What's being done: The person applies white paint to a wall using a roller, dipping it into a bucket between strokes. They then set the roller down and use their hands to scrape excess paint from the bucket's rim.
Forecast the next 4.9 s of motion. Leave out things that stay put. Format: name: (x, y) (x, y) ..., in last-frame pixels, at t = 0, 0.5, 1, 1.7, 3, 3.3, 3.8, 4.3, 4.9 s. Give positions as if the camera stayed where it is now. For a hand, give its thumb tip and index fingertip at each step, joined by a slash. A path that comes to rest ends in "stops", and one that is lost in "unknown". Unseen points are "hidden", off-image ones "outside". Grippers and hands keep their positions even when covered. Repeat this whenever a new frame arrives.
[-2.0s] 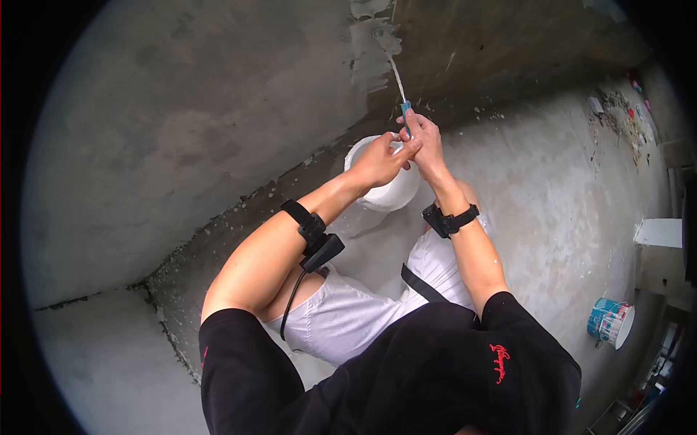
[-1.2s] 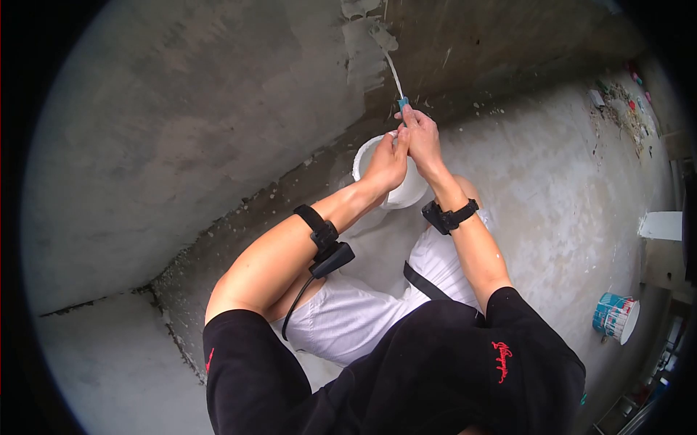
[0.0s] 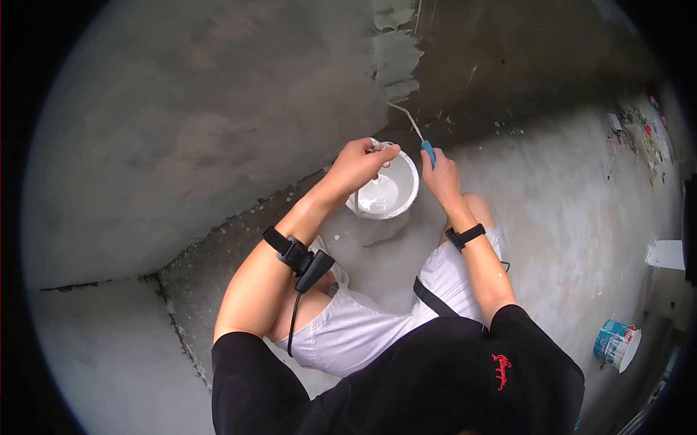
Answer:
small paint roller with blue handle: (415, 125) (413, 116) (408, 118) (410, 103) (411, 131) (423, 126) (423, 127) (421, 119) (418, 119)
small white paint bucket: (381, 183) (355, 179) (367, 182) (367, 182) (370, 178) (369, 174) (369, 176) (372, 170) (366, 174)
left hand: (398, 148)/(389, 159) (376, 148)/(369, 159) (379, 148)/(372, 157) (379, 148)/(373, 155) (364, 120)/(375, 150) (354, 114)/(374, 145) (348, 114)/(370, 143) (358, 107)/(380, 139) (362, 111)/(382, 143)
right hand: (424, 152)/(430, 157) (423, 146)/(426, 142) (416, 148)/(420, 147) (418, 136)/(423, 133) (421, 158)/(424, 158) (428, 144)/(430, 143) (429, 152)/(431, 153) (426, 145)/(427, 145) (429, 150)/(432, 147)

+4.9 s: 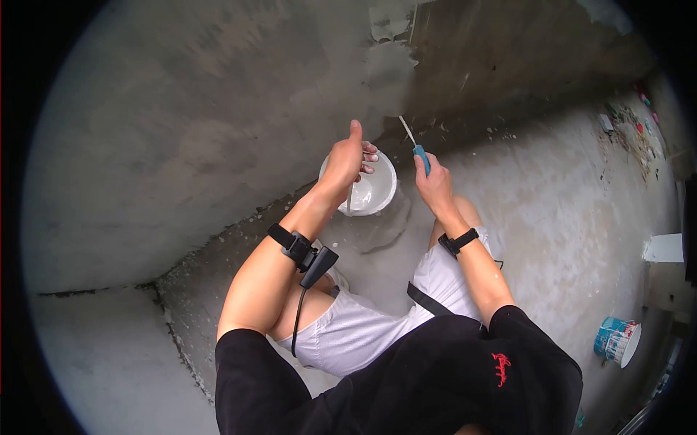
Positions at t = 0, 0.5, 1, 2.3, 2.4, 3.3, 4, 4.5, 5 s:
small paint roller with blue handle: (407, 128) (397, 123) (402, 122) (402, 126) (400, 135) (403, 130) (383, 110) (389, 123) (411, 107)
right hand: (419, 157)/(421, 154) (406, 152)/(411, 150) (410, 148)/(413, 146) (411, 154)/(415, 154) (411, 161)/(416, 161) (407, 152)/(413, 153) (400, 144)/(407, 137) (401, 153)/(407, 148) (419, 141)/(424, 138)

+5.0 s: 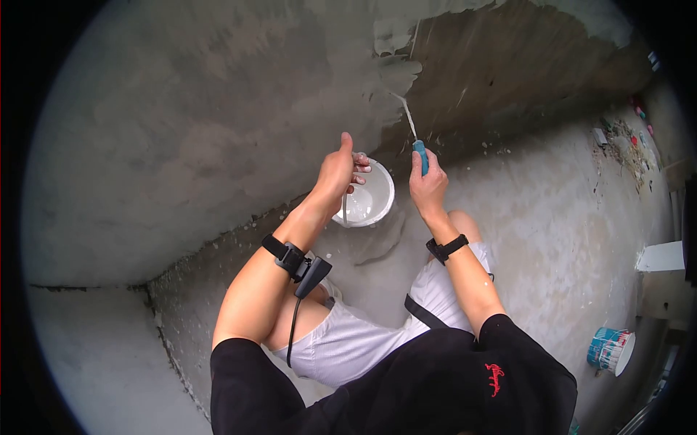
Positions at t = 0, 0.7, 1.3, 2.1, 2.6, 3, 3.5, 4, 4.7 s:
small paint roller with blue handle: (411, 120) (411, 99) (416, 92) (418, 109) (411, 150) (415, 135) (419, 129) (414, 136) (402, 161)
right hand: (418, 154)/(422, 151) (422, 135)/(425, 131) (428, 131)/(432, 126) (428, 143)/(430, 138) (420, 170)/(425, 172) (422, 161)/(423, 164) (428, 155)/(431, 161) (421, 162)/(419, 177) (410, 175)/(408, 193)

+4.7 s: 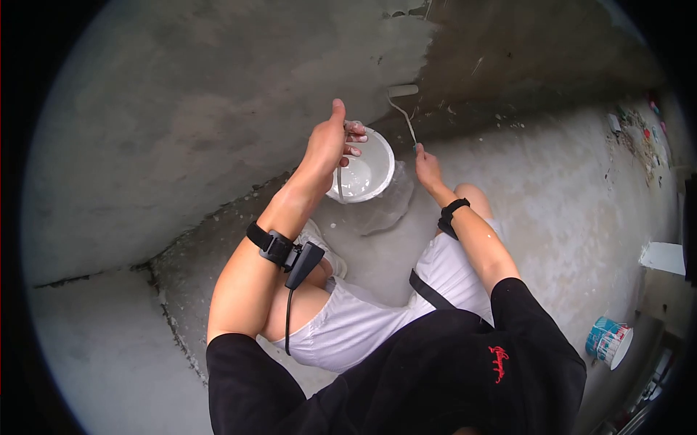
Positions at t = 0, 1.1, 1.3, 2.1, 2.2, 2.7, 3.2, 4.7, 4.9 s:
small paint roller with blue handle: (411, 127) (427, 98) (428, 101) (427, 107) (433, 88) (433, 99) (449, 73) (464, 40) (446, 80)
small white paint bucket: (357, 164) (361, 163) (363, 165) (369, 167) (369, 167) (375, 162) (371, 165) (376, 162) (376, 162)
left hand: (340, 101)/(364, 132) (342, 100)/(366, 132) (343, 99)/(366, 131) (351, 99)/(373, 132) (354, 101)/(375, 133) (361, 99)/(380, 132) (360, 106)/(376, 137) (371, 102)/(381, 134) unknown
right hand: (419, 143)/(417, 162) (438, 122)/(440, 141) (438, 122)/(439, 141) (437, 128)/(441, 145) (445, 114)/(447, 135) (442, 120)/(442, 138) (454, 99)/(447, 122) (474, 71)/(465, 92) (455, 105)/(448, 121)

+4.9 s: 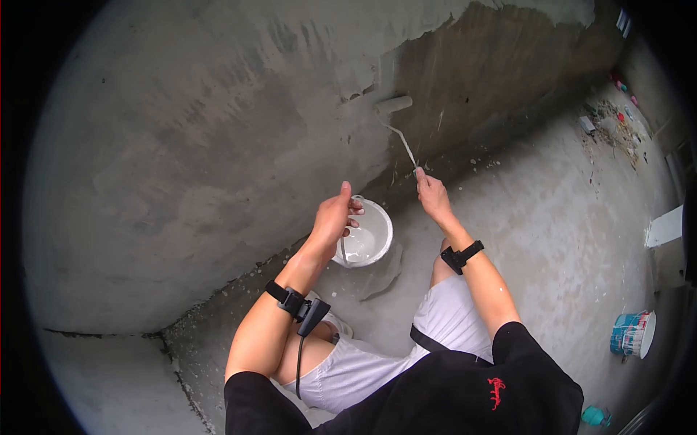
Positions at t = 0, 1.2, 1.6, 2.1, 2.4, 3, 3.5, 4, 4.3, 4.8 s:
small paint roller with blue handle: (408, 149) (403, 153) (398, 192) (403, 148) (404, 120) (392, 197) (397, 189) (421, 103) (410, 154) (388, 201)
right hand: (419, 169)/(417, 185) (412, 174)/(413, 188) (406, 200)/(414, 213) (413, 173)/(417, 187) (412, 148)/(416, 164) (398, 204)/(407, 214) (407, 200)/(417, 214) (428, 130)/(430, 153) (420, 174)/(423, 191) (392, 205)/(403, 219)

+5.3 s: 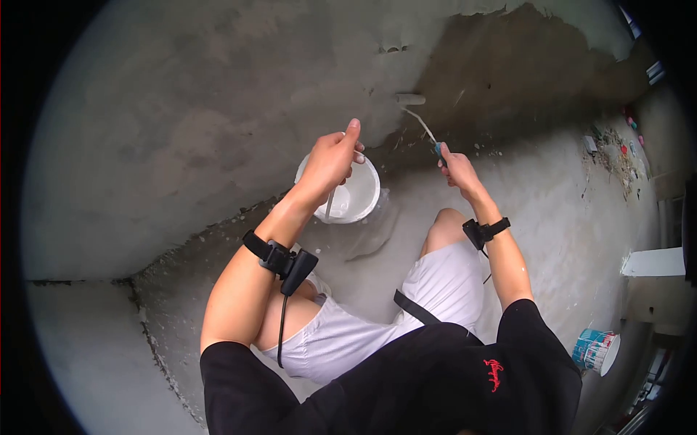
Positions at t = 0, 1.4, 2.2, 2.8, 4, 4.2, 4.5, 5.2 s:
small paint roller with blue handle: (426, 128) (392, 163) (453, 84) (409, 152) (454, 105) (460, 82) (441, 102) (406, 155)
small white paint bucket: (339, 185) (357, 185) (364, 187) (360, 183) (372, 178) (378, 183) (378, 179) (371, 178)
left hand: (357, 122)/(361, 153) (355, 128)/(360, 156) (366, 131)/(369, 159) (369, 131)/(370, 159) (379, 128)/(378, 157) (383, 129)/(382, 159) (383, 125)/(385, 156) (371, 123)/(378, 155)
right hand: (442, 143)/(441, 168) (397, 168)/(401, 182) (459, 115)/(451, 129) (417, 162)/(422, 178) (465, 130)/(465, 146) (470, 113)/(466, 129) (448, 129)/(445, 146) (414, 163)/(419, 178)

